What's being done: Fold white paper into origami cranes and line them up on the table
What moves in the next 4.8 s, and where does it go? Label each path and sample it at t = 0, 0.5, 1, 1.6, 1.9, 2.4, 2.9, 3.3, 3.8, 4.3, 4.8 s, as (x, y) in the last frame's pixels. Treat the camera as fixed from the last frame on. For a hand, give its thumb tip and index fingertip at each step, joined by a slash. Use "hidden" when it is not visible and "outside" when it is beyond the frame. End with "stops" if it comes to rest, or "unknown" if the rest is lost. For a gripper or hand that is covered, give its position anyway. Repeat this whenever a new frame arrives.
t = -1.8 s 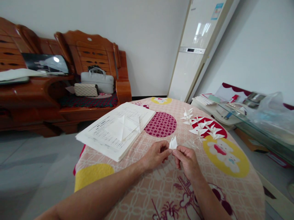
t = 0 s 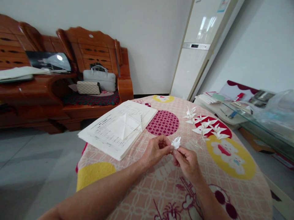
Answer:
left hand: (175, 147)/(169, 147) (173, 148)/(170, 150) (175, 147)/(171, 149) (175, 149)/(171, 149) (172, 151)/(170, 152) (171, 152)/(171, 153) (174, 150)/(170, 149) (172, 150)/(171, 151) (176, 151)/(172, 151) (175, 149)/(171, 149) (175, 149)/(171, 146)
right hand: (174, 151)/(175, 161) (174, 152)/(176, 162) (177, 150)/(175, 160) (177, 151)/(174, 160) (174, 151)/(174, 156) (178, 147)/(175, 156) (176, 150)/(173, 156) (174, 151)/(173, 155) (174, 151)/(173, 155) (174, 152)/(174, 157) (175, 150)/(176, 153)

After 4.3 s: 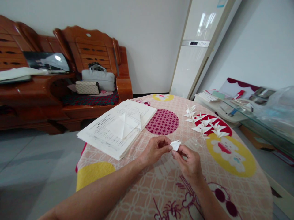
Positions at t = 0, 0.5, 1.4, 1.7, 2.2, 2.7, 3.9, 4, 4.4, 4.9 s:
left hand: (174, 148)/(171, 148) (175, 148)/(171, 145) (177, 150)/(174, 149) (175, 145)/(169, 150) (175, 146)/(171, 154) (176, 147)/(173, 155) (168, 137)/(169, 146) (168, 137)/(169, 146) (171, 140)/(168, 146) (172, 144)/(169, 147)

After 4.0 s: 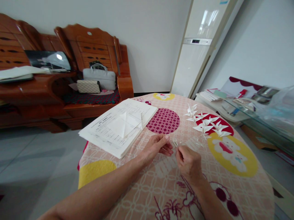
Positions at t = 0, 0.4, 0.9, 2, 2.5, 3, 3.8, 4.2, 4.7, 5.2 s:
left hand: (169, 136)/(170, 145) (172, 139)/(169, 145) (173, 143)/(170, 146) (169, 144)/(167, 147) (172, 145)/(171, 146) (175, 142)/(174, 140) (173, 139)/(175, 142) (174, 140)/(173, 145) (176, 141)/(173, 148) (176, 141)/(174, 149)
right hand: (180, 150)/(179, 158) (179, 151)/(177, 158) (178, 150)/(177, 157) (176, 148)/(172, 142) (178, 147)/(173, 143) (180, 146)/(174, 144) (180, 144)/(176, 143) (179, 144)/(175, 146) (179, 144)/(177, 147) (181, 145)/(177, 154)

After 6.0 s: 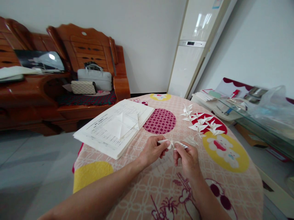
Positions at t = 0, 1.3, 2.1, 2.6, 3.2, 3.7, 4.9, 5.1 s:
right hand: (176, 144)/(175, 153) (177, 143)/(173, 150) (176, 143)/(177, 155) (176, 144)/(178, 155) (179, 143)/(179, 154) (180, 143)/(180, 155) (177, 147)/(172, 140) (177, 146)/(174, 140)

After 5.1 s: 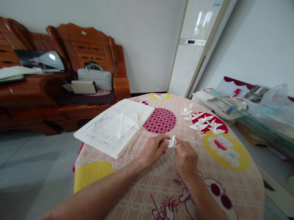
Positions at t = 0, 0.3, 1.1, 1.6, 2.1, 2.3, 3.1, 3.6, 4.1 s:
left hand: (169, 142)/(170, 144) (166, 153)/(170, 150) (165, 150)/(169, 149) (165, 149)/(170, 151) (166, 148)/(171, 151) (168, 147)/(172, 151) (169, 146)/(174, 150) (168, 146)/(174, 149) (168, 146)/(172, 151)
right hand: (178, 145)/(174, 139) (176, 145)/(174, 142) (173, 148)/(169, 152) (175, 147)/(170, 145) (175, 148)/(170, 144) (175, 148)/(171, 144) (175, 145)/(172, 144) (174, 145)/(172, 150) (175, 147)/(171, 148)

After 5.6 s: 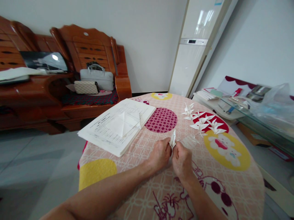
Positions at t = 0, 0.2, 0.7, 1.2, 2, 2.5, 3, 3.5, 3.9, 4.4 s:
white paper origami crane: (173, 140) (177, 140) (170, 145) (167, 138) (168, 137) (167, 139) (169, 144) (174, 143) (172, 144) (175, 143)
left hand: (170, 146)/(174, 149) (172, 152)/(176, 139) (170, 141)/(169, 148) (164, 138)/(165, 143) (164, 139)/(164, 143) (164, 140)/(164, 143) (167, 145)/(165, 148) (170, 143)/(170, 141) (172, 147)/(174, 147) (172, 147)/(174, 148)
right hand: (177, 146)/(171, 145) (181, 145)/(176, 147) (179, 143)/(173, 137) (181, 143)/(179, 143) (176, 142)/(173, 146) (174, 146)/(172, 154) (175, 148)/(171, 144) (176, 146)/(173, 148) stops

